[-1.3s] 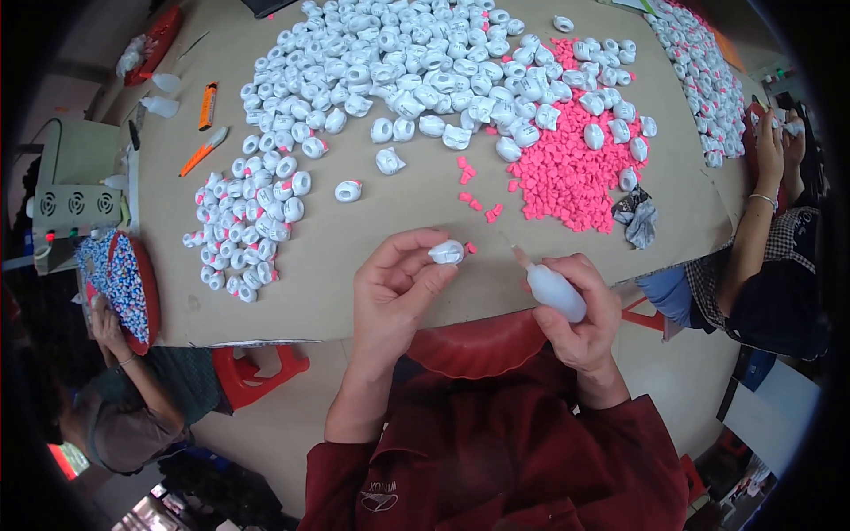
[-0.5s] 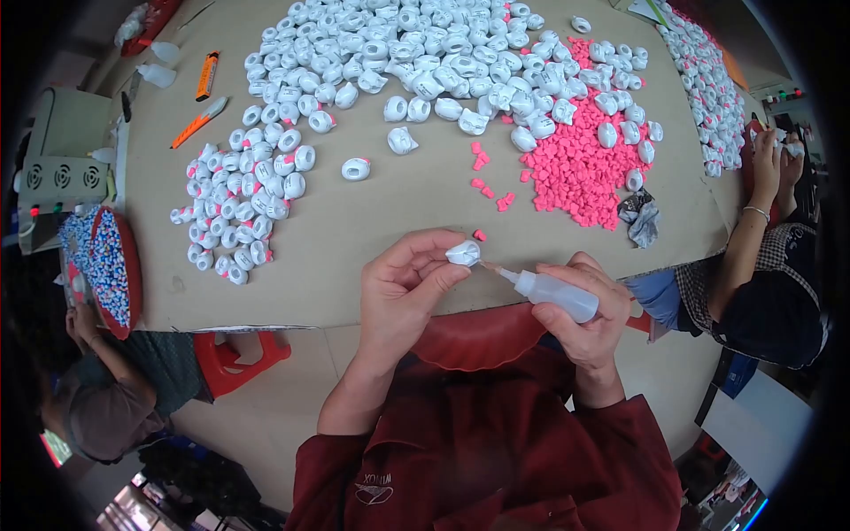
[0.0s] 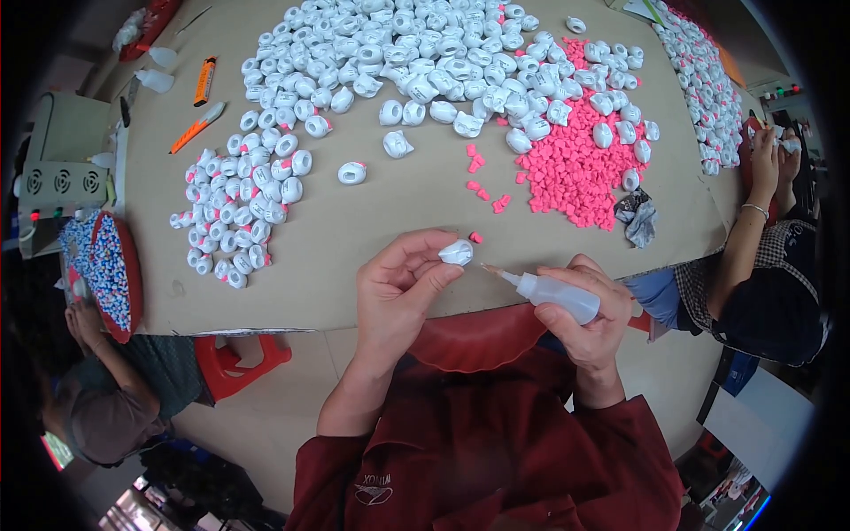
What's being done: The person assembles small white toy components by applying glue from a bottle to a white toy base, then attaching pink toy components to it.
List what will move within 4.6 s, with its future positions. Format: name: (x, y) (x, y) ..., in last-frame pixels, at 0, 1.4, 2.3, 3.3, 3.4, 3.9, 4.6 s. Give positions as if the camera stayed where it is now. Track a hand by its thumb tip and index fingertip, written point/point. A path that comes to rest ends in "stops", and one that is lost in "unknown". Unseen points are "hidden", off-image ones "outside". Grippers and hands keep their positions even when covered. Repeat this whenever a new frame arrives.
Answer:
translucent glue bottle: (558, 296) (510, 238) (510, 238) (510, 238) (510, 238) (507, 242) (559, 290)
white toy base: (457, 252) (482, 289) (496, 289) (489, 283) (486, 281) (432, 246) (357, 198)
white toy base: (396, 143) (396, 143) (396, 143) (396, 143) (396, 143) (393, 140) (457, 251)
left hand: (453, 267)/(450, 237) (476, 305)/(476, 273) (488, 305)/(494, 279) (484, 299)/(489, 274) (480, 297)/(483, 273) (389, 155)/(384, 138) (452, 263)/(453, 233)
right hand: (534, 308)/(544, 270) (563, 247)/(570, 234) (512, 297)/(514, 283) (505, 295)/(507, 281) (504, 295)/(508, 280) (503, 264)/(522, 223) (529, 306)/(547, 264)

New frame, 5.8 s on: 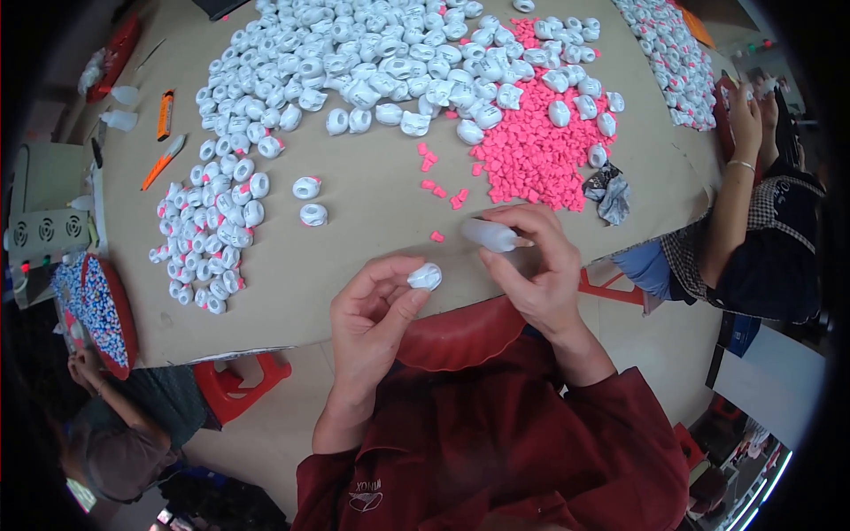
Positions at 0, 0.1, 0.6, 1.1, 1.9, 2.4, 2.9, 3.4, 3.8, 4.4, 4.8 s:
translucent glue bottle: (490, 235) (475, 236) (475, 236) (475, 236) (475, 236) (475, 236) (475, 236) (475, 236) (475, 236) (528, 259) (528, 288)
white toy base: (425, 277) (427, 281) (448, 288) (454, 286) (471, 283) (475, 293) (461, 287) (290, 243) stops
white toy base: (337, 121) (337, 121) (337, 121) (337, 121) (337, 121) (337, 121) (337, 121) (337, 121) (337, 121) (389, 241) (410, 252)
small pink toy part: hidden hidden hidden (517, 245) (484, 277) (484, 297) (469, 294) hidden hidden hidden hidden
left hand: (420, 292)/(416, 261) (423, 297)/(418, 267) (442, 301)/(440, 272) (447, 303)/(446, 273) (469, 298)/(472, 271) (474, 310)/(477, 275) (462, 301)/(462, 270) (362, 234)/(360, 204) (314, 193)/(302, 157) (379, 252)/(374, 215) (411, 267)/(408, 230)
right hand: (489, 253)/(499, 221) (481, 258)/(492, 223) (531, 220)/(540, 204) (522, 255)/(517, 238) (494, 288)/(496, 260) (494, 298)/(495, 282) (482, 298)/(482, 285) (497, 277)/(518, 247) (470, 265)/(489, 215) (501, 283)/(521, 231) (503, 304)/(515, 257)

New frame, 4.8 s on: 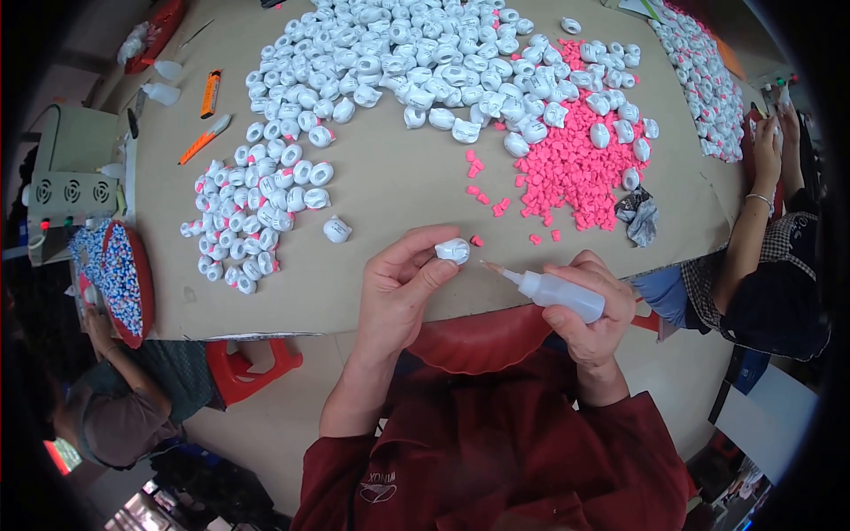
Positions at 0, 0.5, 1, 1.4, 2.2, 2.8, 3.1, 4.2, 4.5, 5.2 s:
translucent glue bottle: (562, 295) (552, 294) (564, 287) (516, 254) (509, 249) (509, 249) (509, 249) (531, 256) (577, 266) (562, 303)
white toy base: (453, 251) (456, 250) (453, 249) (455, 282) (494, 292) (502, 295) (499, 293) (350, 178) stops
white toy base: (465, 131) (465, 131) (465, 131) (465, 131) (465, 131) (465, 131) (465, 131) hidden hidden (462, 268)
small pink toy part: hidden hidden hidden hidden hidden (513, 293) (507, 300) (360, 171) stops
left hand: (451, 266)/(452, 230) (454, 266)/(452, 229) (453, 267)/(452, 230) (455, 301)/(450, 266) (490, 313)/(483, 280) (501, 316)/(499, 293) (495, 310)/(497, 284) (461, 145)/(467, 120) (462, 154)/(472, 127) (458, 281)/(458, 253)
right hand: (534, 310)/(551, 266) (531, 306)/(543, 268) (544, 302)/(555, 264) (511, 270)/(526, 241) (536, 289)/(536, 276) (522, 301)/(524, 283) (516, 302)/(517, 289) (521, 265)/(541, 234) (558, 282)/(578, 240) (535, 317)/(549, 276)

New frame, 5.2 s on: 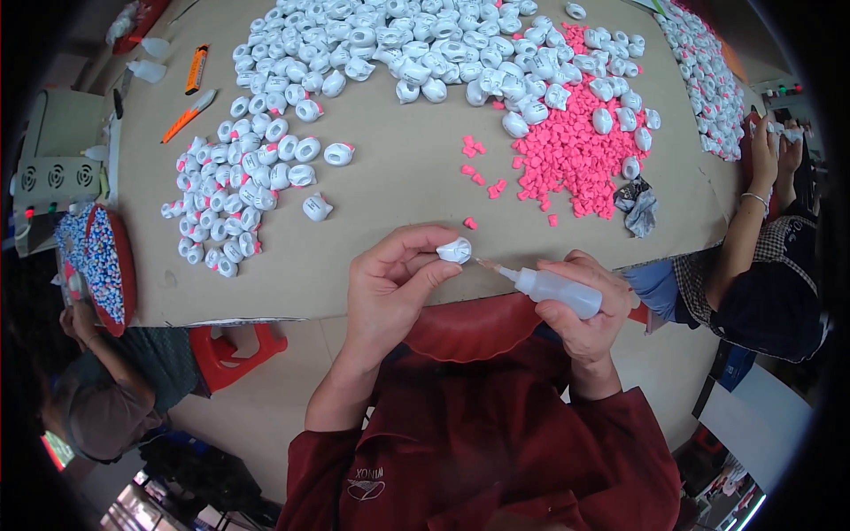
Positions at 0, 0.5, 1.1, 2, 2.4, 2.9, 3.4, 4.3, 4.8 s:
translucent glue bottle: (559, 292) (561, 287) (544, 244) (520, 224) (520, 224) (520, 224) (520, 224) (561, 249) (551, 292)
white toy base: (454, 251) (454, 247) (460, 266) (479, 274) (501, 292) (504, 289) (488, 279) (408, 201) (363, 160)
white toy base: hidden hidden hidden hidden hidden hidden hidden (444, 161) (443, 248)
small pink toy part: hidden hidden hidden (541, 223) (512, 288) (511, 295) (496, 285) hidden hidden
left hand: (449, 265)/(451, 235) (449, 262)/(449, 231) (457, 283)/(455, 248) (472, 293)/(476, 260) (492, 306)/(497, 272) (492, 303)/(500, 276) (488, 293)/(490, 266) (439, 172)/(436, 129) (444, 263)/(444, 227)
right hand: (530, 305)/(546, 263) (534, 297)/(548, 259) (526, 255)/(543, 219) (553, 232)/(557, 220) (515, 299)/(520, 282) (517, 298)/(523, 281) (504, 291)/(510, 278) (530, 267)/(555, 217) (526, 306)/(539, 264)

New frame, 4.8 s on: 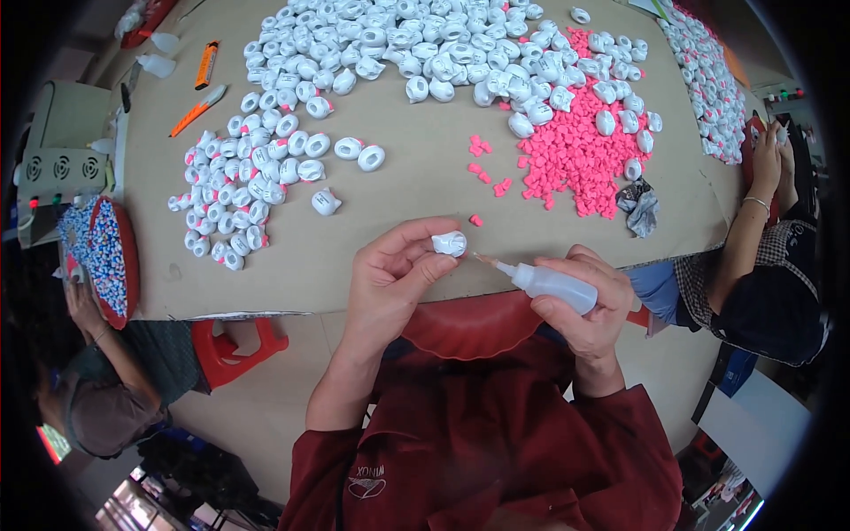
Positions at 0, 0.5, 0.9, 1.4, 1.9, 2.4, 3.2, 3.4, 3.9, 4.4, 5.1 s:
translucent glue bottle: (555, 288) (555, 285) (560, 278) (519, 234) (523, 229) (517, 227) (517, 227) (517, 227) (517, 227) (570, 252) (552, 284)
white toy base: (449, 244) (452, 241) (451, 241) (455, 270) (472, 273) (474, 275) (498, 279) (495, 279) hidden hidden (355, 216)
white toy base: (417, 89) (417, 89) (417, 89) (417, 89) (417, 89) (417, 89) (417, 89) (417, 89) (417, 89) (450, 166) (458, 250)
small pink toy part: hidden hidden hidden hidden hidden (544, 213) (504, 285) (501, 287) hidden hidden hidden
left hand: (450, 260)/(450, 224) (453, 256)/(455, 219) (451, 258)/(453, 222) (452, 286)/(454, 254) (467, 288)/(470, 256) (471, 292)/(473, 259) (491, 297)/(495, 269) (490, 293)/(494, 266) (398, 191)/(390, 169) (448, 184)/(449, 154) (461, 264)/(447, 203)
right hand: (530, 302)/(543, 261) (532, 298)/(543, 261) (535, 294)/(546, 258) (509, 253)/(531, 220) (525, 251)/(538, 222) (552, 225)/(557, 215) (515, 289)/(521, 273) (511, 290)/(516, 273) (514, 260)/(542, 228) (541, 270)/(563, 225) (527, 300)/(542, 259)

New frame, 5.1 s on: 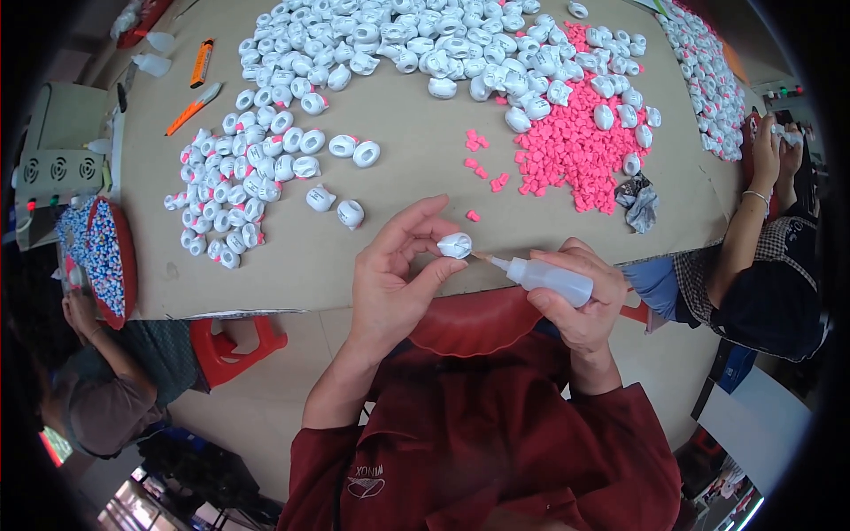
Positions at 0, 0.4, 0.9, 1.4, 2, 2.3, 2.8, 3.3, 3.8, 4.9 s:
translucent glue bottle: (550, 280) (556, 280) (567, 256) (506, 224) (506, 224) (506, 224) (506, 224) (506, 224) (506, 224) (567, 281)
white toy base: (454, 246) (451, 242) (451, 247) (457, 264) (478, 269) (494, 274) (494, 277) (493, 276) (454, 243) (369, 179)
small pink toy part: hidden hidden hidden hidden (537, 199) (515, 265) (504, 273) (500, 284) hidden (380, 170)
left hand: (458, 260)/(443, 199) (456, 258)/(439, 199) (456, 266)/(447, 225) (455, 285)/(454, 247) (470, 288)/(473, 252) (485, 289)/(484, 256) (486, 293)/(487, 263) (488, 291)/(493, 268) (455, 262)/(452, 242) (450, 251)/(452, 213)
right hand: (525, 296)/(539, 255) (530, 292)/(543, 254) (542, 272)/(556, 234) (543, 229)/(554, 209) (548, 209)/(553, 204) (529, 273)/(536, 263) (515, 288)/(522, 274) (507, 291)/(515, 273) (505, 279)/(515, 263) (534, 291)/(552, 249)

